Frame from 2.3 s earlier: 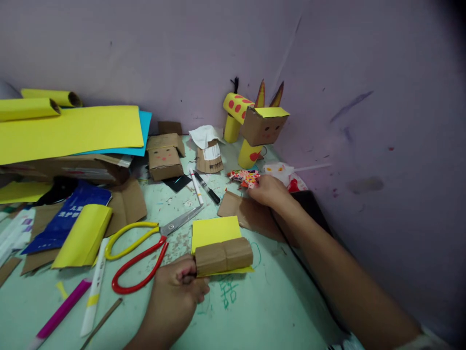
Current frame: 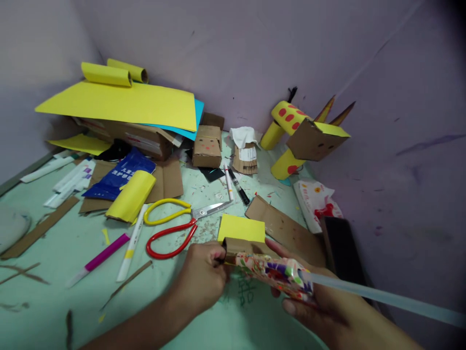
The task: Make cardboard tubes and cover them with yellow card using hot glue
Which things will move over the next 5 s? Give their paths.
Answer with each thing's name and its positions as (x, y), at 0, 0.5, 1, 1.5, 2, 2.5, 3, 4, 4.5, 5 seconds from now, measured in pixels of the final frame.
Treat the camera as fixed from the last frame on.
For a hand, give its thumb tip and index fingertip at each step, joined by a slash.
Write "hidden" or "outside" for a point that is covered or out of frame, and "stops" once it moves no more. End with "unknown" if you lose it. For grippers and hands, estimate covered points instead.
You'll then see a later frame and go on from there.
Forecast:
floral-patterned hot glue gun: (277, 271) (275, 274) (281, 275) (271, 276) (288, 284) (297, 281) (308, 285) (329, 291) (336, 293) (304, 284)
right hand: (281, 298)/(262, 259) (279, 285)/(261, 249) (282, 304)/(263, 259) (275, 301)/(258, 257) (287, 304)/(272, 253) (291, 304)/(276, 258) (304, 308)/(286, 269) (325, 310)/(302, 281) (330, 311)/(308, 274) (303, 304)/(281, 273)

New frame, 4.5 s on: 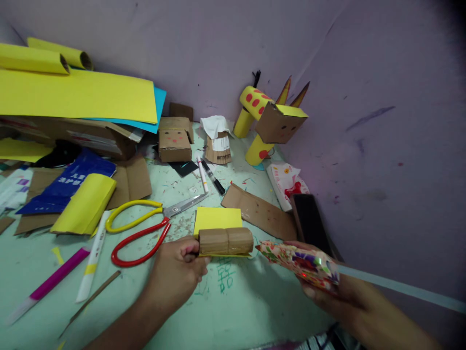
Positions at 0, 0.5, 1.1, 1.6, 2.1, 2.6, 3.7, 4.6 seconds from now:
floral-patterned hot glue gun: (302, 262) (274, 261) (273, 257) (269, 193) (230, 177) (228, 182) stops
left hand: (207, 260)/(206, 262) (206, 261)/(207, 263) (204, 263)/(208, 265) (207, 262)/(208, 262) (205, 261)/(207, 262) (206, 261)/(209, 262) (212, 256)/(206, 261) (212, 251)/(207, 267)
right hand: (297, 280)/(280, 250) (272, 279)/(254, 255) (268, 277)/(250, 260) (267, 210)/(268, 211) (231, 189)/(234, 190) (247, 190)/(247, 184) (239, 252)/(254, 217) (233, 251)/(249, 217)

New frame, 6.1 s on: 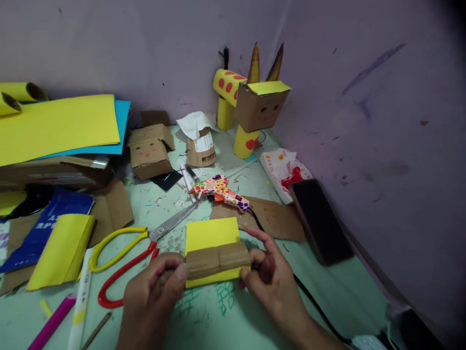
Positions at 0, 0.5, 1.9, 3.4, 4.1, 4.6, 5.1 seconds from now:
floral-patterned hot glue gun: (216, 189) (216, 189) (216, 189) (216, 189) (248, 174) (263, 195) (280, 221)
brown cardboard tube: (217, 261) (216, 266) (220, 265) (215, 260) (216, 260) (206, 265) (213, 260)
small yellow card piece: (213, 235) (219, 237) (218, 254) (217, 273) (219, 273) (209, 279) (216, 273)
black pen: (192, 174) (192, 174) (192, 174) (192, 174) (221, 126) (213, 203) (213, 203)
left hand: (186, 261)/(185, 273) (205, 225)/(209, 216) (205, 259)/(204, 246) (199, 280)/(199, 252) stops
right hand: (238, 270)/(245, 233) (240, 275)/(242, 233) (241, 269)/(232, 245) (251, 207)/(247, 196) (232, 214)/(241, 201) unknown

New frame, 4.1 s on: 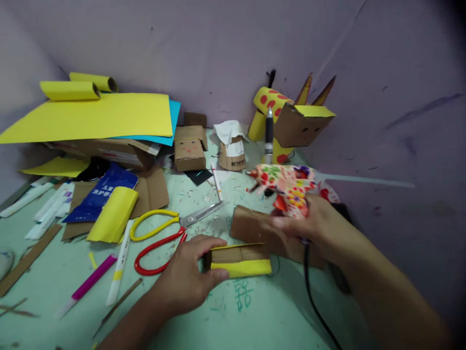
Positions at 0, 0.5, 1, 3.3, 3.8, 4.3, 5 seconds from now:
floral-patterned hot glue gun: (287, 183) (299, 205) (314, 231) (261, 265) (258, 267) (254, 268) (252, 269)
brown cardboard tube: (240, 256) (230, 258) (238, 254) (224, 259) stops
small yellow card piece: (241, 268) (232, 271) (240, 267) (231, 273) stops
black pen: (269, 136) (252, 199) stops
left hand: (223, 270)/(226, 244) (221, 270)/(228, 247) (223, 270)/(228, 246) (224, 274)/(230, 258) stops

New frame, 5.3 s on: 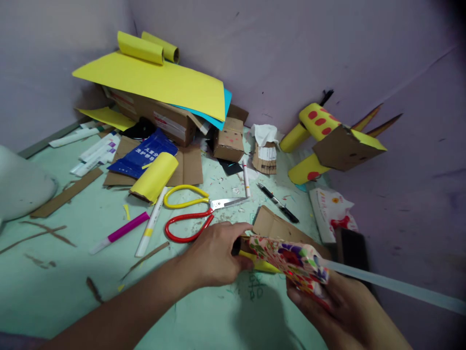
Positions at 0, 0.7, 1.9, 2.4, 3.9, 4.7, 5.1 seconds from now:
floral-patterned hot glue gun: (291, 262) (300, 263) (327, 273) (335, 274) (290, 192) stops
brown cardboard tube: (248, 247) (255, 247) (263, 249) (263, 250) (258, 248) (262, 248) (264, 248)
small yellow card piece: (258, 262) (261, 262) (264, 262) (265, 262) (259, 261) (264, 258) (266, 257)
left hand: (249, 262)/(253, 235) (248, 261)/(251, 226) (246, 257)/(249, 224) (246, 257)/(249, 224) (237, 253)/(242, 223) (243, 255)/(246, 235) (243, 253)/(245, 236)
right hand: (285, 285)/(270, 273) (295, 288)/(280, 270) (322, 298)/(309, 280) (332, 296)/(330, 299) (302, 265)/(299, 217) (280, 273)/(281, 241) (282, 272)/(285, 243)

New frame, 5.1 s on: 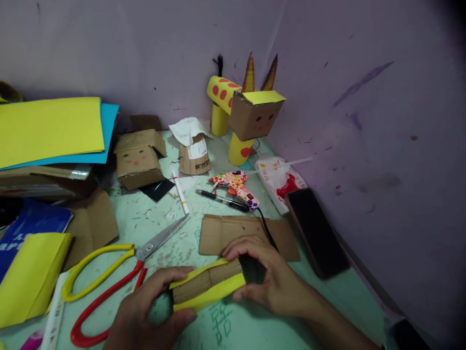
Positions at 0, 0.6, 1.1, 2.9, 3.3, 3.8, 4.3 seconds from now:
brown cardboard tube: (208, 282) (207, 283) (209, 283) (239, 271) (250, 256) (233, 314) (231, 312)
small yellow card piece: (211, 295) (211, 295) (211, 295) (254, 279) (262, 258) (252, 323) (242, 332)
right hand: (228, 308)/(227, 262) (227, 306)/(228, 261) (228, 304)/(230, 266) (266, 253)/(237, 242) (257, 220)/(233, 229) (263, 331)/(229, 283) outside/(235, 281)

